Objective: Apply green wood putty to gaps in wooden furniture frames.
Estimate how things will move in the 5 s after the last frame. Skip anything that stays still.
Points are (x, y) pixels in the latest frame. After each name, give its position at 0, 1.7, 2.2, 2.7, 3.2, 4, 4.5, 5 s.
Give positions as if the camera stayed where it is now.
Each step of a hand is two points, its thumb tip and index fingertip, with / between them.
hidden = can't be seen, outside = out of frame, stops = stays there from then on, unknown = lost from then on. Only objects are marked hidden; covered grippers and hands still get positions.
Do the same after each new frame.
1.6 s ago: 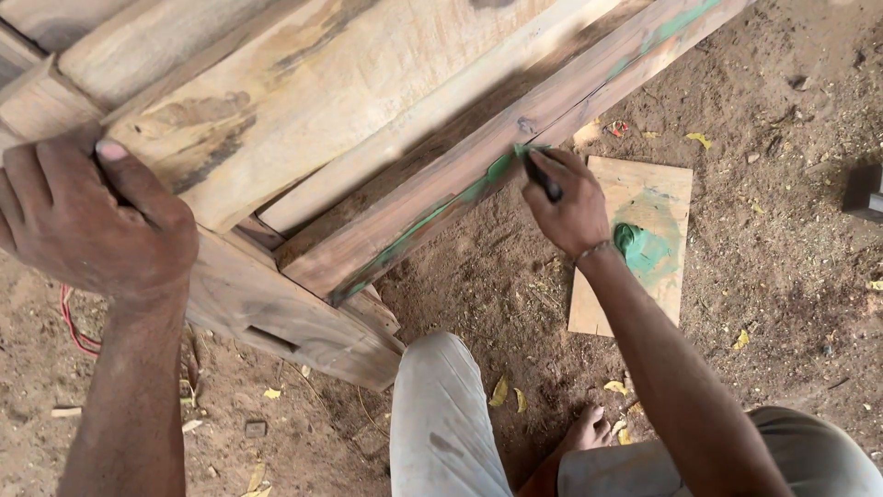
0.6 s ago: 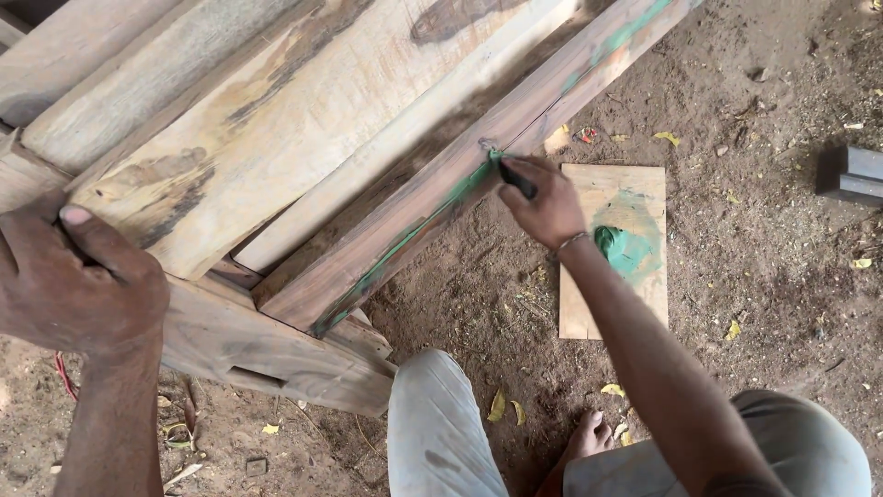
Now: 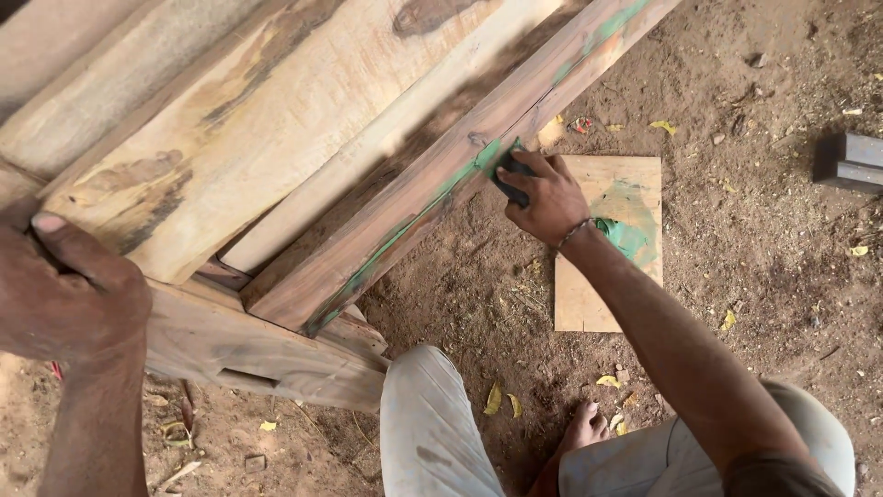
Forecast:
dark flat putty scraper: (510, 174) (539, 123) (561, 122) (534, 145) (560, 105) (545, 125) (531, 124) (501, 168)
left hand: (39, 243)/(46, 223) (56, 261)/(53, 270) unknown
right hand: (511, 201)/(503, 168) (534, 145)/(533, 115) (556, 151)/(553, 114) (534, 148)/(531, 123) (552, 125)/(551, 106) (534, 157)/(524, 130) (533, 138)/(528, 124) (485, 194)/(485, 162)

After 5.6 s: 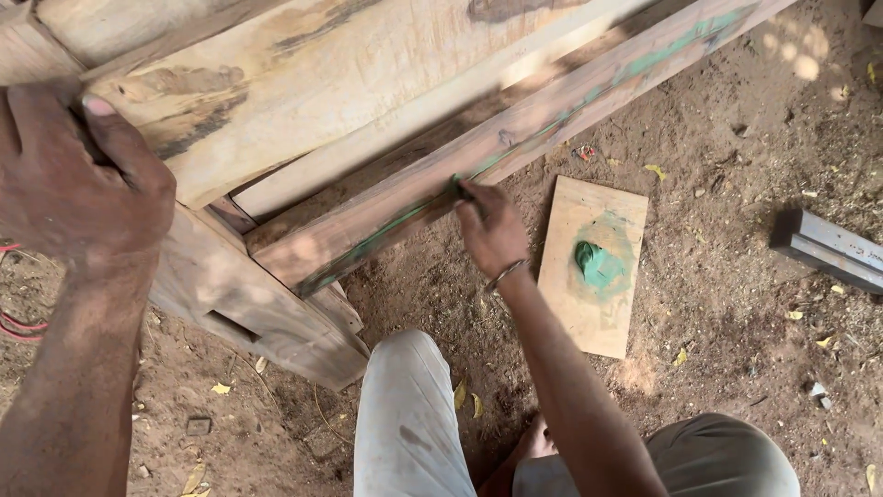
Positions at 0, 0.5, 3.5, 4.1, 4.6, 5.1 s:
dark flat putty scraper: (464, 191) (517, 244) (738, 330) (625, 281) (614, 275) (624, 298)
right hand: (467, 206)/(468, 185) (557, 238)/(510, 226) (745, 327)/(737, 315) (629, 290)/(617, 278) (623, 299)/(606, 283) (617, 320)/(616, 299)

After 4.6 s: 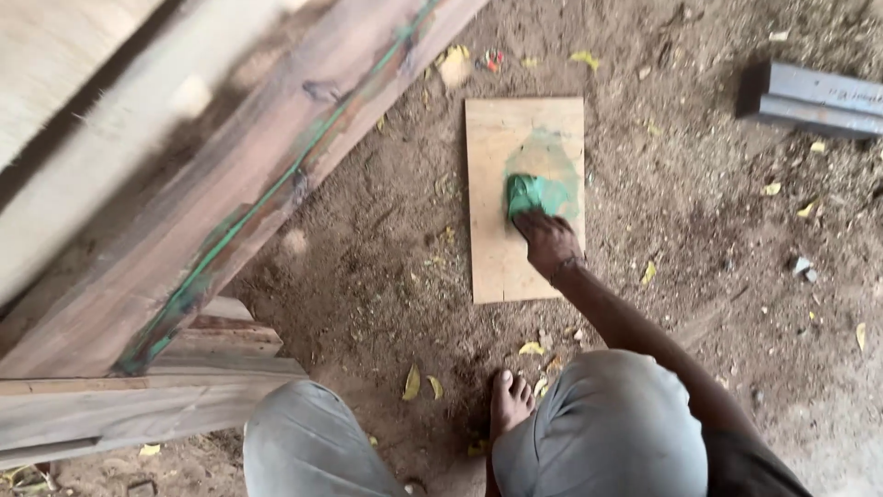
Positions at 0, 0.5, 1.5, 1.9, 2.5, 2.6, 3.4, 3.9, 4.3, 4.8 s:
dark flat putty scraper: (526, 210) (540, 234) hidden hidden hidden hidden outside stops
plywood board with green putty: (526, 199) (526, 199) (565, 184) outside outside outside stops
wooden frame with two rails: (248, 159) (248, 159) (248, 159) (248, 159) (248, 159) (248, 159) (483, 6) outside outside outside
right hand: (537, 237)/(515, 222) (534, 264)/(529, 240) unknown

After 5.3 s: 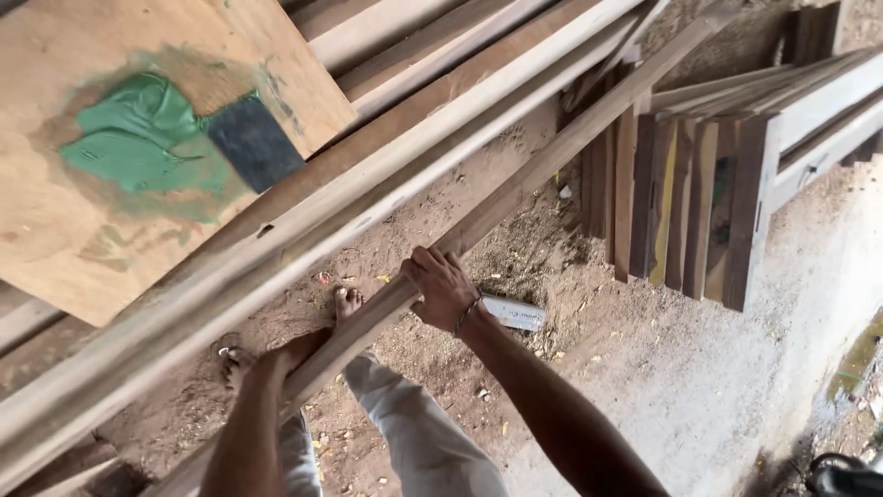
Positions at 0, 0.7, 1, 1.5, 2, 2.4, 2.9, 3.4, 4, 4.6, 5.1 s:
dark flat putty scraper: (254, 142) (254, 142) (254, 142) (254, 142) (254, 142) (278, 149) (273, 154) (250, 104) (196, 186) (345, 280) (455, 348)
plywood board with green putty: (131, 138) (131, 138) (131, 138) (131, 138) (131, 138) (172, 161) (189, 164) (194, 161) (215, 160) hidden hidden
wooden frame with two rails: (386, 306) (374, 431) (380, 468) (376, 470) (355, 471) (355, 471) (355, 471) (355, 471) (355, 471) (355, 471) (354, 454)
left hand: (323, 327)/(320, 360) (320, 475)/(306, 495) (341, 495)/outside outside (92, 329)/(10, 344) (108, 310)/(15, 310) (140, 302)/(72, 317) (138, 299)/(81, 308) (140, 286)/(105, 296) unknown
right hand: (417, 303)/(409, 275) (420, 482)/(407, 440) outside/(411, 481) (411, 464)/(392, 424) (245, 190)/(283, 113) (276, 195)/(301, 106) (268, 207)/(306, 122) (273, 119)/(268, 110) (212, 203)/(177, 188) (337, 290)/(333, 279) (460, 352)/(451, 338)

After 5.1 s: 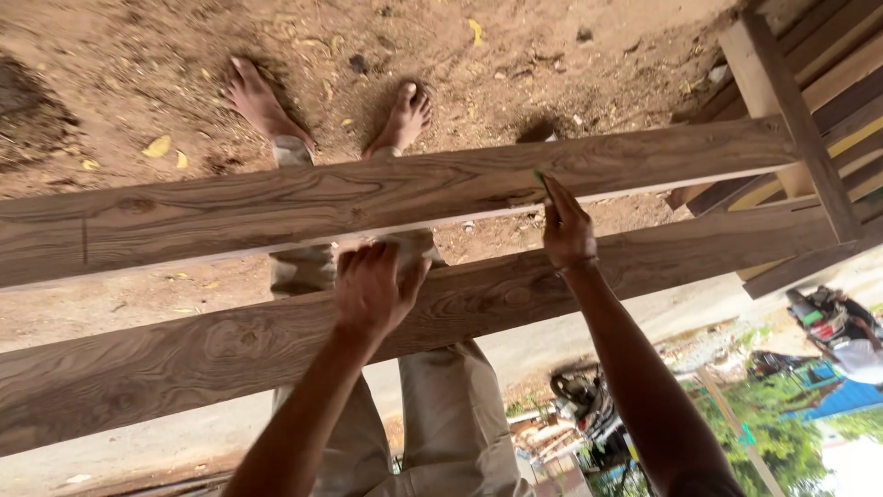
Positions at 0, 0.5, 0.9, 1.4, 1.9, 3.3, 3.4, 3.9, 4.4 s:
dark flat putty scraper: (546, 188) (539, 173) (508, 194) (506, 197) (489, 213) (480, 212) (519, 191) (545, 184) (527, 170)
left hand: (426, 261)/(401, 257) (418, 260)/(390, 290) (413, 251)/(385, 288) (415, 257)/(386, 297) (415, 255)/(387, 292) stops
right hand: (550, 196)/(550, 173) (536, 166)/(537, 164) (512, 206)/(498, 193) (510, 199)/(516, 197) (500, 222)/(481, 199) (503, 216)/(491, 211) (521, 194)/(505, 184) (543, 196)/(530, 189) (532, 176)/(520, 167)

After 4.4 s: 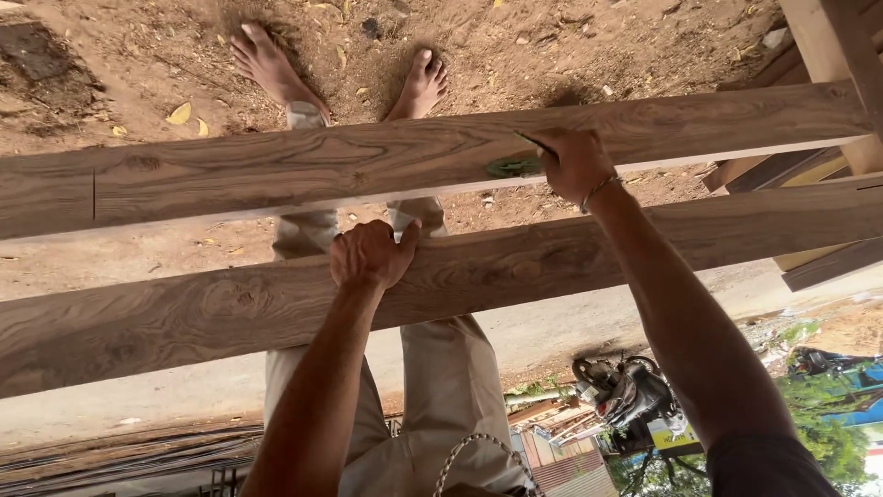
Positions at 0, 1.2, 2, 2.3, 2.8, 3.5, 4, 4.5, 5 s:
dark flat putty scraper: (535, 144) (606, 152) (579, 145) (525, 158) (549, 174) (452, 153) (521, 92) (225, 160) (45, 220)
wooden frame with two rails: (384, 221) (388, 218) (384, 217) (382, 218) (384, 215) (382, 219) (333, 250) (289, 267) (212, 273)
left hand: (418, 226)/(387, 265) (422, 223)/(391, 259) (420, 221)/(389, 260) (421, 221)/(391, 261) (421, 218)/(388, 256) (422, 222)/(390, 258) (400, 238)/(390, 254) (45, 348)/(9, 356) outside
right hand: (539, 150)/(527, 141) (599, 157)/(597, 141) (581, 147)/(571, 143) (539, 166)/(534, 166) (564, 186)/(541, 168) (447, 159)/(454, 166) (515, 101)/(520, 76) (216, 176)/(212, 143) (76, 238)/(60, 234)

